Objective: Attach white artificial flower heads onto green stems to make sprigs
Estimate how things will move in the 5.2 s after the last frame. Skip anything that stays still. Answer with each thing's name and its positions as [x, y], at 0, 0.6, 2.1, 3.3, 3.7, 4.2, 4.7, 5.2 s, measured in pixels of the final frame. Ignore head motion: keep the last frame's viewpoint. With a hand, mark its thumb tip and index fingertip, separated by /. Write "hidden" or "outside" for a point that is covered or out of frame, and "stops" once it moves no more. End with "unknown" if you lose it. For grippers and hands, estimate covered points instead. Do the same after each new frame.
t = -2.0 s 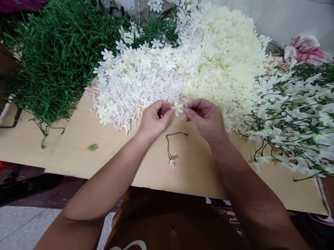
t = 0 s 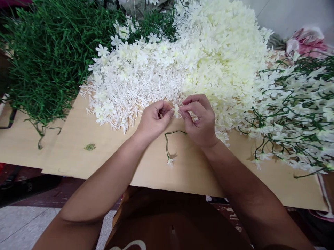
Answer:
left hand: [174, 112]/[170, 114] [173, 111]/[169, 113] [178, 112]/[168, 113] [178, 116]/[171, 118] [175, 111]/[165, 109] [176, 113]/[166, 113] [173, 115]/[167, 114] [176, 115]/[169, 115]
right hand: [183, 109]/[181, 114] [184, 109]/[182, 115] [174, 115]/[179, 115] [173, 116]/[176, 118] [173, 113]/[179, 113] [176, 113]/[179, 113] [176, 115]/[175, 118] [172, 115]/[175, 116]

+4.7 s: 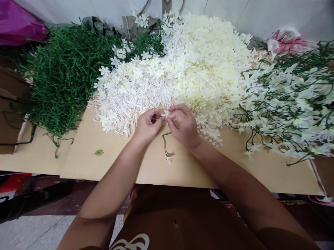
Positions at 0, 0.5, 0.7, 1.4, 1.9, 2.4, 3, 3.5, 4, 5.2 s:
white artificial flower head: [166, 115] [165, 117] [167, 118] [168, 115] [166, 115] [167, 115] [167, 117] [170, 115] [171, 117] [177, 119]
green forked stem with a white blossom: [164, 140] [164, 140] [164, 140] [164, 140] [164, 140] [164, 140] [164, 140] [164, 140] [164, 140] [156, 135]
left hand: [167, 118]/[162, 118] [170, 118]/[164, 118] [168, 116]/[164, 117] [169, 114]/[165, 114] [170, 117]/[166, 112] [171, 117]/[166, 113] [174, 119]/[167, 117] [172, 116]/[166, 115] [176, 117]/[168, 119] [177, 121]/[171, 121]
right hand: [170, 118]/[169, 121] [167, 118]/[170, 118] [166, 119]/[169, 118] [170, 115]/[173, 116] [170, 116]/[171, 118] [171, 115]/[171, 117] [168, 117]/[170, 118] [167, 115]/[172, 113] [169, 117]/[176, 117] [177, 118]/[181, 119]

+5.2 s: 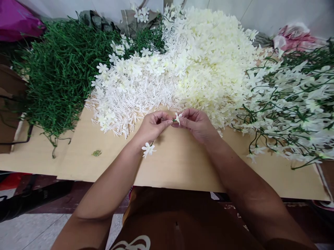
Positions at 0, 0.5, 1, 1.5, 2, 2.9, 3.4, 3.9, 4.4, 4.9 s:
white artificial flower head: [177, 119] [175, 120] [173, 126] stops
left hand: [178, 122]/[171, 121] [178, 118]/[169, 120] [174, 125]/[168, 125] [176, 121]/[168, 124] [176, 122]/[166, 128] [177, 121]/[168, 126] [176, 119]/[169, 128] [176, 119]/[169, 128] [173, 120]/[168, 127] [173, 120]/[166, 130]
right hand: [178, 120]/[182, 120] [174, 122]/[179, 121] [169, 129]/[178, 129] [169, 128]/[177, 127] [169, 128]/[176, 129] [169, 126]/[177, 124] [173, 127]/[176, 122] [170, 126]/[176, 123] stops

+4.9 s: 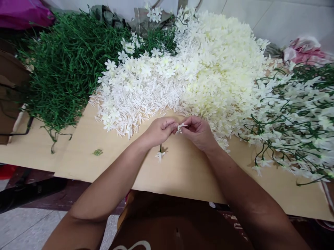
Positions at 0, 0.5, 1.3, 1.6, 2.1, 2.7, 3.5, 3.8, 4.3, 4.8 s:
white plastic stamen piece: hidden hidden hidden [158, 114] [171, 114] [181, 126] [186, 110] [190, 111] [195, 116] [192, 119]
cream fabric petal piece: hidden hidden hidden hidden [192, 117] [194, 122] [202, 112] [196, 112] [196, 116] [194, 118]
left hand: [179, 124]/[172, 134] [180, 122]/[175, 133] [158, 102]/[162, 111] [157, 100]/[159, 109] [169, 113]/[172, 116] [181, 124]/[177, 126] [183, 110]/[185, 110] [194, 112]/[188, 109] [204, 117]/[194, 113] [204, 119]/[194, 115]

